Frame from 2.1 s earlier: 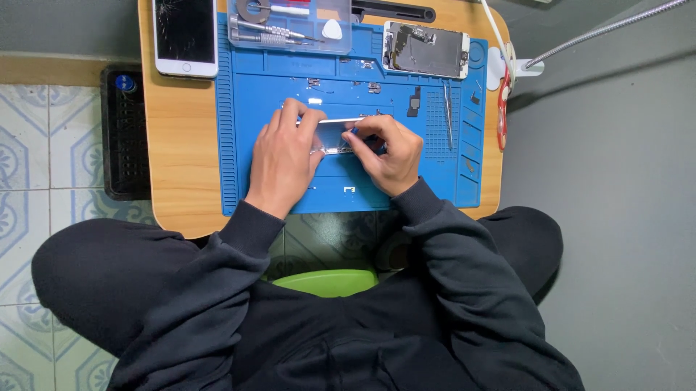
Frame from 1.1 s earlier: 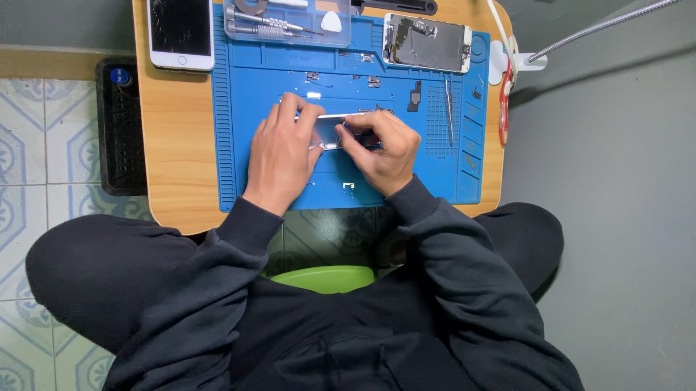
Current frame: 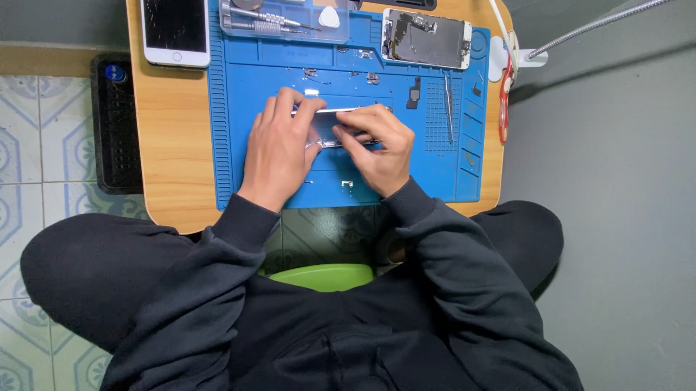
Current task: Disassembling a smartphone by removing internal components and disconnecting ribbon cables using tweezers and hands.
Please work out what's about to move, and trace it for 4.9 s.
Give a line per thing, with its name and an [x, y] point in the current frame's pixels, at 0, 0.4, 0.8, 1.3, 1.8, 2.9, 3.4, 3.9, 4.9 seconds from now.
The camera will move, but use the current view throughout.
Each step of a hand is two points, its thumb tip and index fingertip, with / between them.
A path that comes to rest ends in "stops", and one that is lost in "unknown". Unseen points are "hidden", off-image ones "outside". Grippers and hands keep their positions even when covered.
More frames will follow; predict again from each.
small blue screwdriver: hidden hidden [341, 133] [342, 130] [341, 130] [353, 125] [353, 123] [350, 123] [347, 122]
right hand: [341, 125]/[336, 113] [342, 123]/[340, 106] [344, 122]/[341, 107] [347, 120]/[343, 103] [344, 123]/[340, 104] [361, 118]/[361, 99] [352, 120]/[356, 106] [351, 120]/[352, 108] [350, 120]/[350, 107]

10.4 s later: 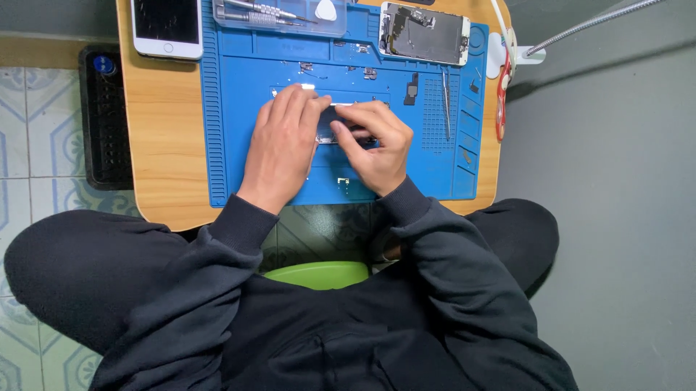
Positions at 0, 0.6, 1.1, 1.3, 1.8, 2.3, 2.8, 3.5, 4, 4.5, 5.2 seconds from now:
small blue screwdriver: hidden [336, 128] [346, 121] [348, 122] [378, 114] [412, 101] [412, 112] [434, 100] [504, 79] [482, 89] [480, 88]
metal tweezers: [446, 103] [446, 103] [446, 103] [446, 103] [446, 103] [446, 103] [446, 103] [446, 103] [446, 103] [446, 103] [468, 89]
left hand: [310, 139]/[324, 103] [309, 140]/[326, 100] [308, 139]/[326, 101] [309, 140]/[325, 98] [306, 138]/[321, 100] [305, 160]/[312, 114] [345, 133]/[348, 124] [341, 118]/[350, 119] [342, 124]/[350, 122] [341, 121]/[351, 119] [349, 132]/[355, 131]
right hand: [338, 120]/[336, 104] [343, 118]/[339, 100] [359, 113]/[360, 93] [362, 112]/[365, 92] [396, 98]/[402, 83] [419, 93]/[423, 86] [402, 103]/[407, 98] [424, 96]/[423, 100] [484, 97]/[491, 97] [461, 109]/[465, 106] [448, 98]/[452, 103]

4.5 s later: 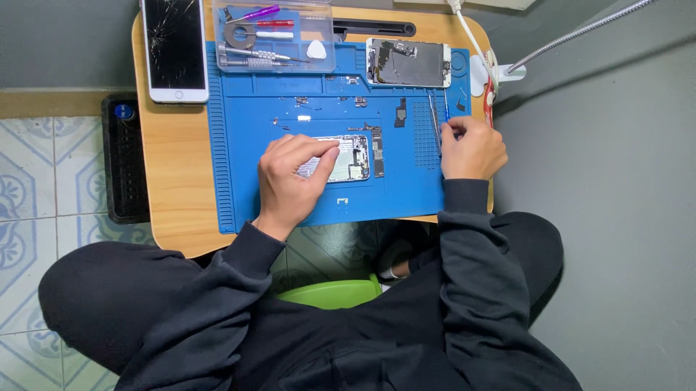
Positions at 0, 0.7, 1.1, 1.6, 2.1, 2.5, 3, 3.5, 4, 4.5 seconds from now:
metal tweezers: [435, 121] [431, 114] [405, 122] [429, 129] [442, 133] [421, 136] [404, 149] [404, 145] [394, 143] [388, 144]
left hand: [333, 147]/[341, 145] [340, 157]/[346, 155] [341, 157]/[347, 156] [342, 158]/[344, 160] [342, 160]/[343, 162] [344, 159]/[346, 163] [348, 162]/[347, 168] [348, 161]/[346, 168] [350, 162]/[347, 173] [349, 159]/[345, 166]
right hand: [449, 127]/[452, 124] [436, 118]/[440, 122] [426, 111]/[424, 113] [434, 122]/[445, 88] [427, 133]/[426, 133] [422, 139]/[400, 146] [392, 153]/[373, 162] [392, 152]/[374, 163] [380, 151]/[366, 163] [376, 151]/[363, 164]

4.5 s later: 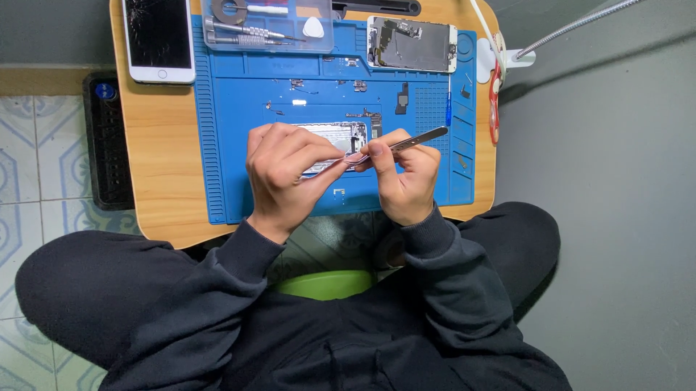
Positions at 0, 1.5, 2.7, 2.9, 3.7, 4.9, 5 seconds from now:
metal tweezers: [401, 146] [380, 63] [398, 56] [418, 87] [355, 164] stops
left hand: [347, 149]/[343, 158] [319, 175]/[320, 149] [318, 175]/[317, 146] [315, 176]/[317, 151] [308, 174]/[312, 145] stops
right hand: [377, 142]/[363, 155] [359, 63]/[358, 63] [374, 52]/[369, 56] [391, 76]/[382, 68] [362, 168]/[350, 164] [360, 163]/[355, 159] [356, 166]/[353, 163]

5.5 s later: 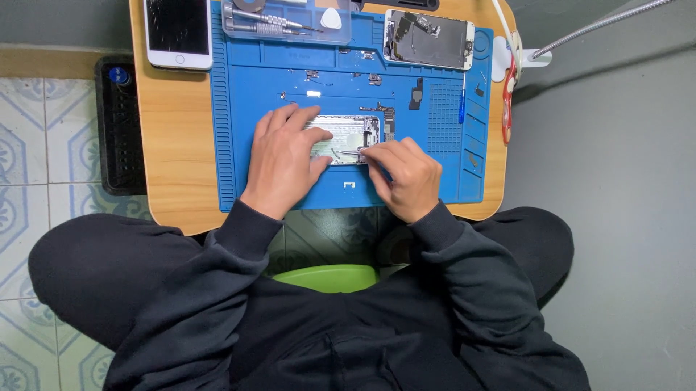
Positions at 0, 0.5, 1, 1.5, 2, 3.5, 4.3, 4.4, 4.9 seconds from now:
metal tweezers: [363, 153] [365, 155] [365, 151] [366, 152] [367, 152] [365, 149] [394, 111] [403, 88] [416, 58]
left hand: [324, 161]/[327, 138] [324, 156]/[330, 144] [326, 155]/[330, 144] [328, 154]/[330, 144] [327, 154]/[331, 145] [331, 149]/[331, 146] [334, 145]/[332, 122] [333, 150]/[332, 129] [336, 153]/[335, 134]
right hand: [370, 155]/[364, 155] [364, 157]/[364, 156] [372, 152]/[367, 153] [369, 153]/[369, 152] [369, 154]/[370, 153] [371, 150]/[369, 153] [403, 110]/[397, 109] [409, 88]/[404, 87] [413, 54]/[409, 56]

